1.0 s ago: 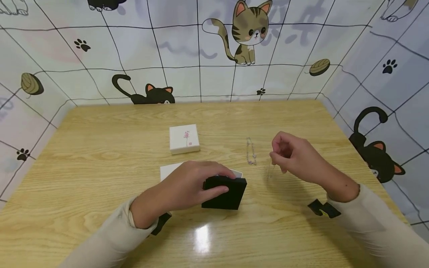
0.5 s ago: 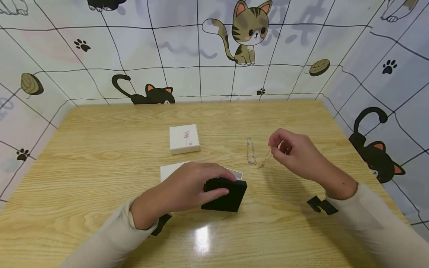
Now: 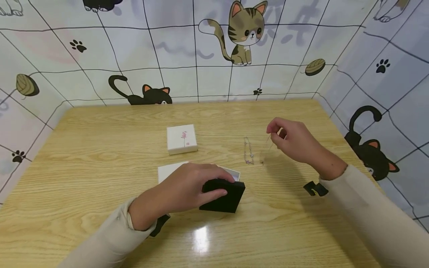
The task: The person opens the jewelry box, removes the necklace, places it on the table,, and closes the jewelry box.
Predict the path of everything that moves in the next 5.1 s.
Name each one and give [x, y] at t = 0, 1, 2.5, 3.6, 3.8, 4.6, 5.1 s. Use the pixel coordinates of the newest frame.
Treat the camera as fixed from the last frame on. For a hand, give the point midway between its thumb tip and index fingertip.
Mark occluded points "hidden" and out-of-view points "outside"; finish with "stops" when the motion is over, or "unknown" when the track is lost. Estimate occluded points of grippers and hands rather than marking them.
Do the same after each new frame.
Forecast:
black foam insert: [223, 197] [222, 205] [219, 185] [217, 180] [218, 181] [218, 185] [217, 185]
white jewelry box base: [231, 176] [231, 176] [231, 176] [225, 189] stops
left hand: [234, 189] [234, 200] [226, 177] [223, 172] [224, 173] [223, 178] [221, 179]
right hand: [273, 134] [262, 132] [244, 167] [234, 184] [235, 184] [236, 188] [236, 188]

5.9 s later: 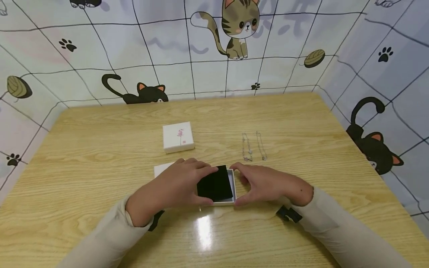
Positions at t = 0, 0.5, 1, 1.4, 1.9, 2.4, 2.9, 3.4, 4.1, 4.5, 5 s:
left hand: [217, 187] [221, 188] [222, 189] [222, 189] [228, 189] [227, 190] [227, 192] [226, 193] [224, 193] [222, 193] [222, 190]

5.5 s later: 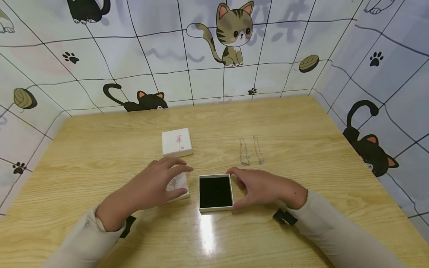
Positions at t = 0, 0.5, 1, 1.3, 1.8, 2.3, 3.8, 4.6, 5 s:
white jewelry box base: [215, 194] [215, 194] [215, 194] [216, 194] [216, 195] [218, 195] [223, 209] hidden hidden
white box lid with pink print: [176, 184] [176, 185] [176, 186] [176, 186] [180, 186] [185, 184] [218, 189] [216, 192] [212, 191]
left hand: [192, 182] [188, 188] [184, 186] [184, 186] [187, 184] [194, 182] [228, 191] [227, 197] [222, 196]

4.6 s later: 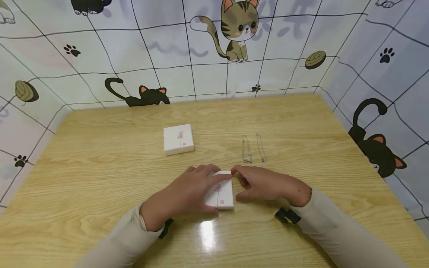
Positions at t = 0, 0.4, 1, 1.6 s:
white box lid with pink print: [218, 190] [215, 190] [196, 182] [186, 174]
left hand: [229, 195] [223, 194] [201, 184] [189, 175]

